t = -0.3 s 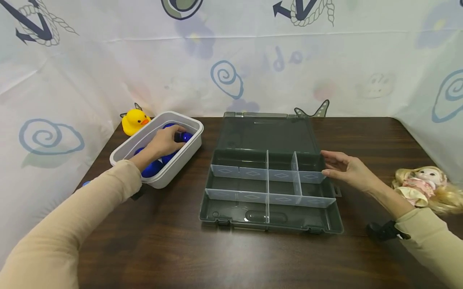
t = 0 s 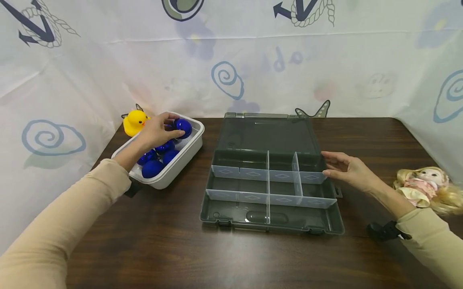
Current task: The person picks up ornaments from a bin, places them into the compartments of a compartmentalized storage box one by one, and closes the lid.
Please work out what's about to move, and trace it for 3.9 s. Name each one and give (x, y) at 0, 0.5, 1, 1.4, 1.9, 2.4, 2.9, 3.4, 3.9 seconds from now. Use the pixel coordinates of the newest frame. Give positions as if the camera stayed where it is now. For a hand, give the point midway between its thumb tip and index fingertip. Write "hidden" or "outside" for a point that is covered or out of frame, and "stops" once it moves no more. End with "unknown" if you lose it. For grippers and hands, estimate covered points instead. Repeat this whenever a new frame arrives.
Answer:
shiny blue ball ornament: (182, 128) (233, 122) (308, 140) (315, 155) (312, 160) (307, 166) stops
left hand: (177, 125) (225, 119) (299, 135) (308, 151) (306, 159) (218, 122) (165, 124) (167, 127) (170, 130)

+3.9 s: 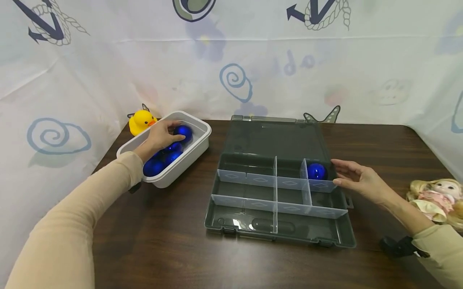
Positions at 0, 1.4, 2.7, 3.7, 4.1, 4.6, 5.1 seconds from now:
matte blue ball ornament: (183, 134) (200, 117) (294, 165) (289, 169) stops
shiny blue ball ornament: (173, 147) (173, 147) (173, 147) (173, 147) (173, 145) (173, 145) (176, 132)
left hand: (177, 131) (193, 116) (287, 164) (177, 131) (170, 133) (170, 138) (170, 126)

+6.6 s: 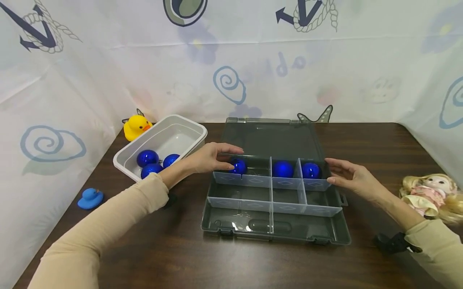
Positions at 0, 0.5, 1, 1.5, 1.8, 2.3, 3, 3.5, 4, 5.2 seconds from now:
glittery blue ball ornament: (171, 161) (171, 161) (171, 161) (172, 160) (172, 160) (172, 144) (252, 144) (307, 162) (336, 168) (318, 196)
left hand: (231, 159) (179, 144) (166, 154) (169, 158) (169, 158) (165, 139) (244, 139) (301, 157) (329, 164) (312, 185)

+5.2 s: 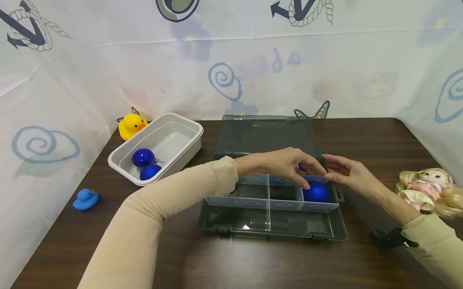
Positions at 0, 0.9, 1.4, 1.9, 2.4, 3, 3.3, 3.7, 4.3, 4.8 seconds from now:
glittery blue ball ornament: (150, 173) (150, 173) (150, 173) (150, 171) (151, 170) (167, 137) (213, 143) (259, 164) (279, 180) (285, 192)
left hand: (309, 181) (160, 150) (150, 158) (152, 165) (153, 167) (161, 131) (205, 135) (253, 156) (274, 173) (272, 175)

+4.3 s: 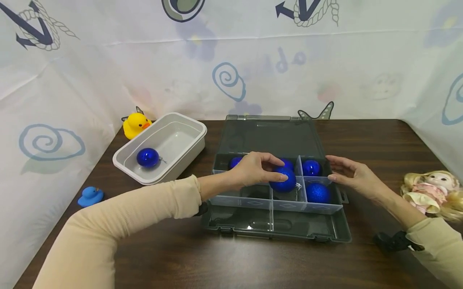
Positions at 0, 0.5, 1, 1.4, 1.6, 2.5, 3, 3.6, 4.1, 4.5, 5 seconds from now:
glittery blue ball ornament: (283, 180) (287, 192) stops
shiny blue ball ornament: (148, 157) (148, 157) (148, 157) (148, 157) (148, 157) (147, 158) (152, 157) (153, 156) (165, 139) (218, 164) (240, 183)
left hand: (278, 173) (275, 176) (215, 149) (158, 143) (148, 143) (146, 148) (149, 152) (150, 151) (159, 136) (211, 159) (232, 180)

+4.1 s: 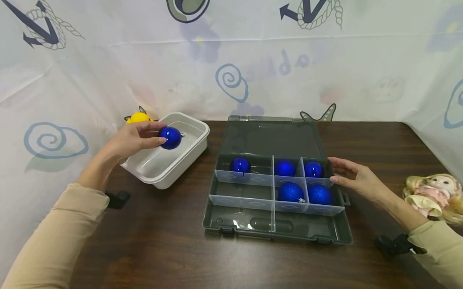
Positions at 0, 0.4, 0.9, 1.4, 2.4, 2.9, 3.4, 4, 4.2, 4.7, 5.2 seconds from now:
shiny blue ball ornament: (170, 138) (223, 163) (244, 182) (246, 187) (258, 186) stops
gray lidded compartment storage box: (275, 189) (275, 189) (275, 189) (275, 189) (275, 189) (275, 190) (275, 185) (277, 176) (278, 168) (279, 153) (281, 158)
left hand: (162, 136) (214, 159) (234, 180) (233, 179) (221, 125) (222, 125) (219, 113) (217, 104) (216, 101) (215, 112) (216, 152)
right hand: (325, 168) (324, 168) (324, 168) (324, 168) (319, 134) (314, 133) (321, 123) (329, 112) (331, 109) (335, 118) (336, 155)

